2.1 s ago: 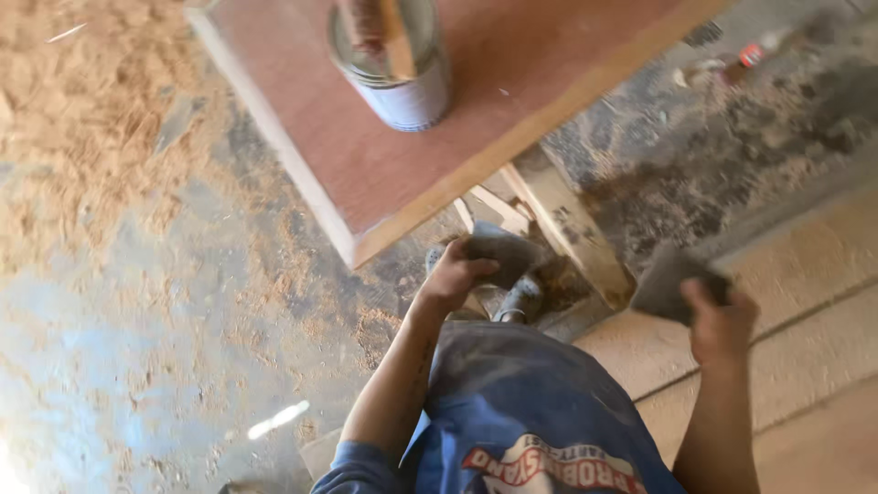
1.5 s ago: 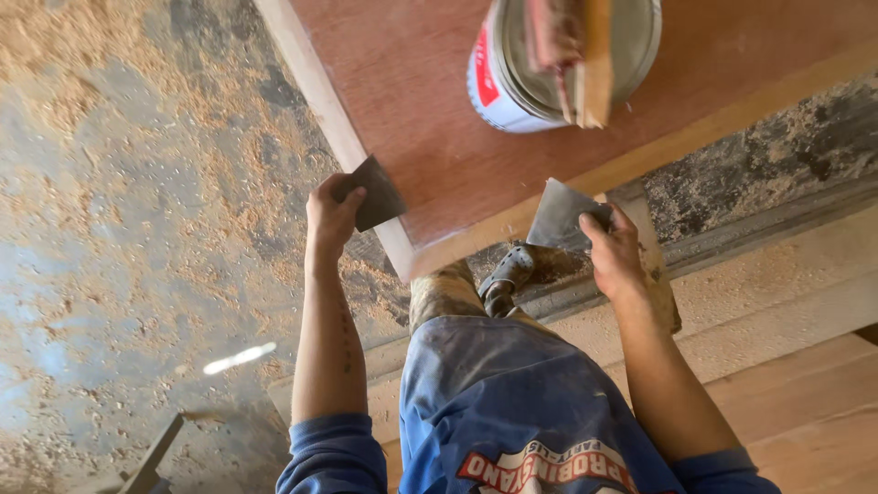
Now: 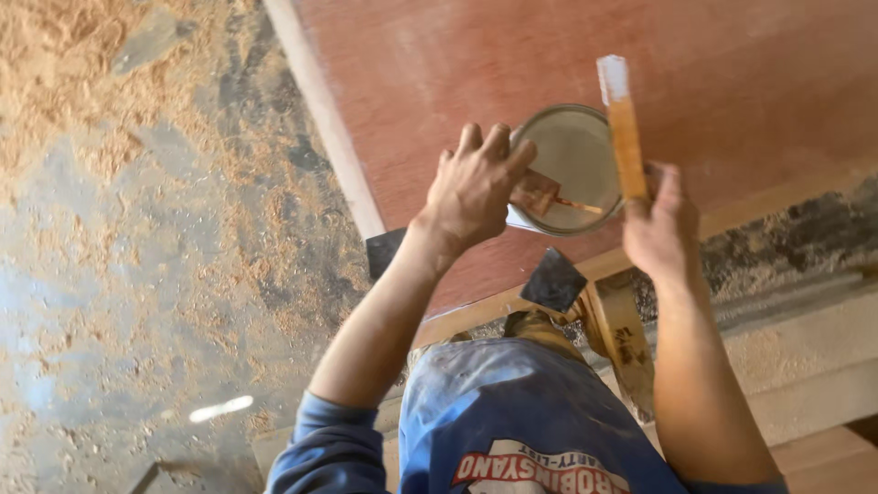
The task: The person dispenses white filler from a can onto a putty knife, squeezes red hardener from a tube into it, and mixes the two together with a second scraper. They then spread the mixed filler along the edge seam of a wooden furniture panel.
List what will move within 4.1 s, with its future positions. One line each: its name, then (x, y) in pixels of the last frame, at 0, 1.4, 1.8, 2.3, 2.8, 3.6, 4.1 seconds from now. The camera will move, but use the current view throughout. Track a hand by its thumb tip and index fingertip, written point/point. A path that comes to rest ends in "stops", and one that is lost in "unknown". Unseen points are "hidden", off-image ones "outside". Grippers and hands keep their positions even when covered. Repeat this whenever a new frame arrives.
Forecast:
large metal scraper: (554, 281) (558, 256) (519, 251) (458, 245) (440, 247) (428, 226) (463, 195)
round metal can lid: (568, 169) (681, 200) (653, 215) stops
flat wooden stirring stick: (624, 134) (771, 225) (742, 177) (618, 168) (592, 191) (601, 185) (645, 173)
red hardener tube: (532, 192) (383, 211) stops
thin red-stained applicator stick: (580, 206) (419, 183) stops
left hand: (499, 193)/(528, 151) (602, 294)/(612, 261) (566, 289)/(565, 279) (444, 247)/(438, 219) (413, 244)/(419, 221) (395, 231)/(405, 199) (431, 191)/(444, 166)
right hand: (630, 176)/(643, 153) (723, 201)/(742, 212) (745, 187)/(726, 194) (661, 155)/(673, 162) (592, 194)/(593, 180) (619, 192)/(616, 176) (672, 189)/(668, 179)

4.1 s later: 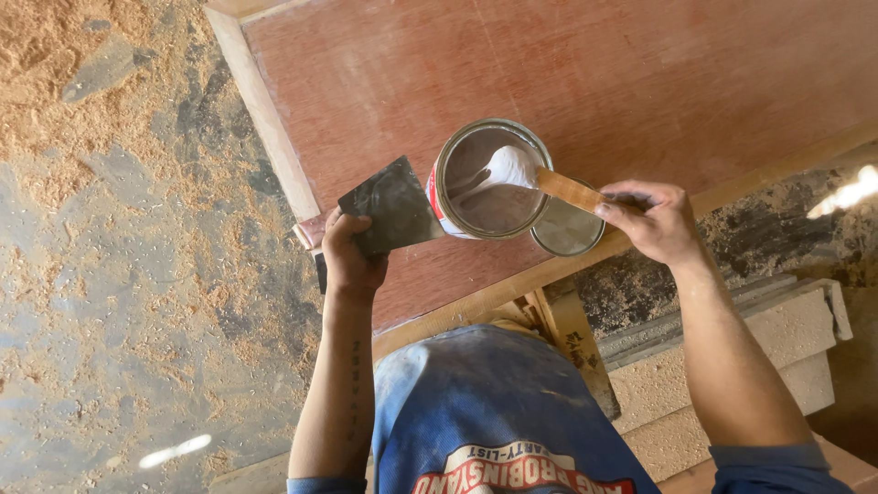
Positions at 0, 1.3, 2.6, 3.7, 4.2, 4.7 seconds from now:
large metal scraper: (390, 209) (463, 220) (461, 244) (464, 237) (458, 236) (475, 236)
flat wooden stirring stick: (560, 185) (553, 235) (525, 253) (577, 268) (565, 294) (544, 248)
left hand: (363, 206)/(375, 182) (422, 212)/(459, 195) (410, 230)/(447, 204) (419, 225)/(459, 198) (413, 224)/(454, 197) (426, 227)/(462, 196)
right hand: (584, 198)/(583, 190) (610, 254)/(600, 241) (562, 291)/(552, 258) (635, 337)/(620, 293) (616, 346)/(604, 304) (593, 273)/(585, 256)

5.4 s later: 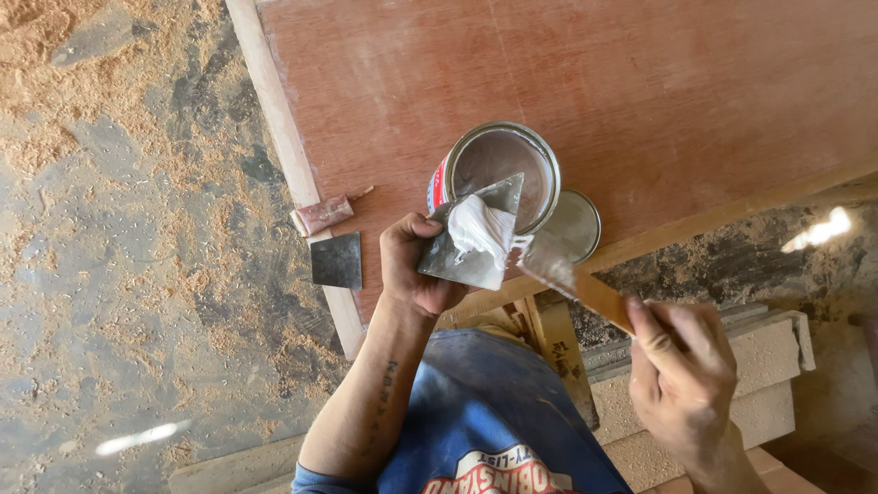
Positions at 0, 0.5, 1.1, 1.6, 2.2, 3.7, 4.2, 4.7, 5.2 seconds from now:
large metal scraper: (473, 233) (475, 237) (486, 239) (492, 239) (424, 243) (379, 283) (362, 291) (260, 312) (207, 252)
round metal can lid: (568, 228) (568, 228) (568, 228) (568, 228) (568, 228) (518, 174) (511, 177) stops
flat wooden stirring stick: (587, 290) (555, 290) (554, 281) (551, 265) (645, 212) (589, 95) (524, 128) (519, 152) (519, 152)
left hand: (431, 225)/(477, 201) (432, 224)/(473, 199) (437, 221)/(482, 199) (442, 226)/(479, 199) (375, 245)/(406, 207) (339, 295)/(350, 264) (324, 306)/(342, 273) (239, 355)/(233, 294) (197, 265)/(200, 223)
right hand: (632, 326)/(631, 302) (595, 331)/(593, 299) (569, 334)/(579, 295) (564, 322)/(571, 287) (611, 230)/(613, 227) (573, 142)/(578, 147) (541, 169)/(559, 139) (386, 258)/(382, 231) (295, 221)/(283, 185)

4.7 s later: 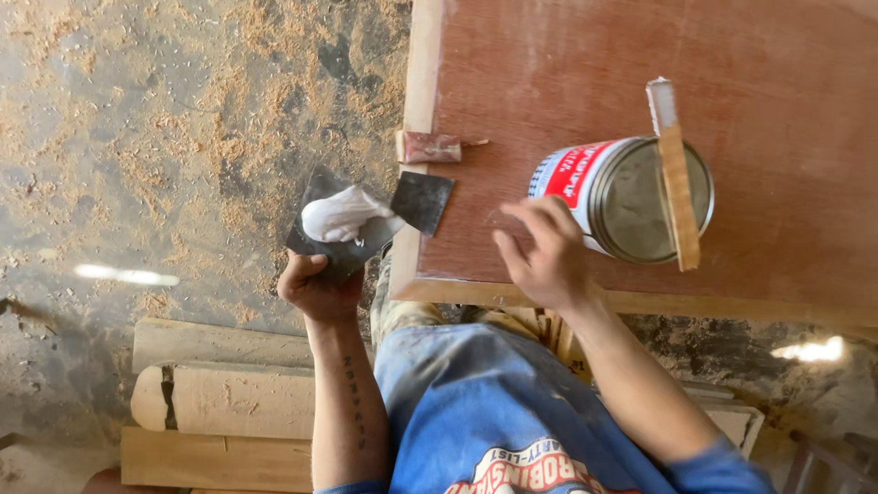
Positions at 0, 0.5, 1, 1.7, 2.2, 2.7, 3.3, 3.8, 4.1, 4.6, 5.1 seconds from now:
large metal scraper: (343, 224) (316, 141) (405, 95) (527, 48) (540, 24) (517, 20) (510, 43) (533, 45) (532, 47) (555, 140) (603, 259)
red hardener tube: (429, 147) (424, 141) (439, 185) (508, 178) (493, 164) (482, 153) (484, 149) (485, 159) (482, 164) (478, 250) (490, 337)
thin red-stained applicator stick: (476, 143) hidden hidden (536, 232) (544, 226) (520, 237) (546, 215) (529, 230) (530, 238) (643, 278) (633, 271)
left hand: (311, 258)/(321, 194) (304, 151)/(319, 107) (389, 130)/(399, 92) (465, 66)/(488, 53) (453, 28)/(494, 37) (442, 37)/(477, 33) (466, 41)/(493, 38) (479, 51)/(506, 41) (471, 51)/(498, 46) (472, 132)/(520, 91) (521, 224)/(603, 182)
right hand: (492, 226)/(502, 199) (405, 146)/(412, 105) (439, 212)/(453, 188) (578, 270)/(590, 271) (604, 288)/(615, 283) (576, 300)/(568, 300) (602, 271)/(597, 282) (597, 298)/(574, 295) (609, 305)/(595, 303) (721, 362)/(729, 349) (700, 371)/(732, 369)

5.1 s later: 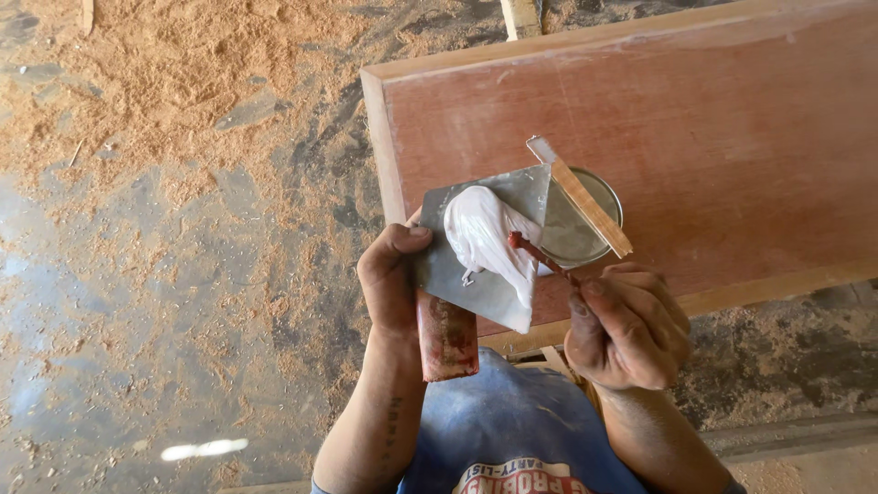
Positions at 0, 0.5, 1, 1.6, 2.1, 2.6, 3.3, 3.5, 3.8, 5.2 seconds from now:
red hardener tube: (447, 336) (448, 331) (453, 326) (455, 325) (452, 333) (453, 329) (453, 331) (458, 333) (451, 330) (465, 334)
thin red-stained applicator stick: (545, 259) (552, 276) (562, 274) (574, 273) (556, 273) (557, 285) (551, 276) (540, 272) (536, 288) (539, 258)
left hand: (417, 236)/(463, 198) (420, 233)/(465, 201) (428, 235)/(468, 202) (429, 234)/(463, 210) (425, 244)/(462, 213) (428, 238)/(462, 214) (432, 239)/(476, 212) (438, 239)/(482, 212) (429, 238)/(472, 211) (447, 240)/(488, 215)
right hand: (579, 296)/(590, 282) (572, 310)/(583, 306) (602, 307)/(617, 301) (640, 300)/(632, 295) (610, 269)/(601, 282) (607, 324)/(609, 314) (587, 318)/(595, 313) (561, 308)/(568, 306) (561, 321)/(572, 318) (557, 299)/(572, 300)

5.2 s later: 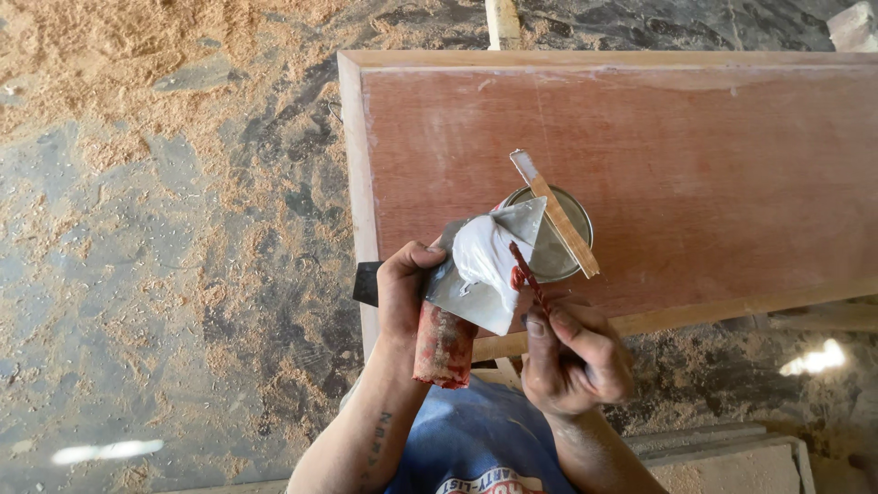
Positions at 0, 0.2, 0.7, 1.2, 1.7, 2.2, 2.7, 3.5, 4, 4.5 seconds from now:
large metal scraper: (486, 262) (481, 259) (479, 257) (481, 255) (434, 202) (403, 240) (367, 239) (301, 298) (341, 352) (414, 445)
small metal scraper: (366, 283) (366, 283) (366, 283) (366, 283) hidden hidden hidden (350, 269) (466, 345) outside
red hardener tube: (444, 346) (441, 342) (440, 342) (443, 340) (442, 294) (445, 319) (528, 252) (522, 238) stops
thin red-stained applicator stick: (530, 277) (529, 290) (527, 292) (532, 301) (506, 358) (502, 280) (499, 228) hidden hidden hidden
left hand: (436, 250)/(480, 229) (429, 251)/(476, 231) (430, 250)/(475, 226) (431, 250)/(478, 232) (383, 223)/(412, 187) (359, 280)/(361, 224) (323, 270)/(326, 230) (257, 312)/(293, 279) (289, 351)/(329, 315) (362, 437)/(412, 387)
right hand: (544, 319)/(559, 321) (529, 329)/(546, 333) (542, 328)/(553, 330) (545, 331)/(554, 337) (541, 382)/(554, 384) (431, 384)/(472, 288) (522, 277)/(544, 255) (354, 287)/(332, 263) (469, 335)/(488, 312) outside/(573, 483)

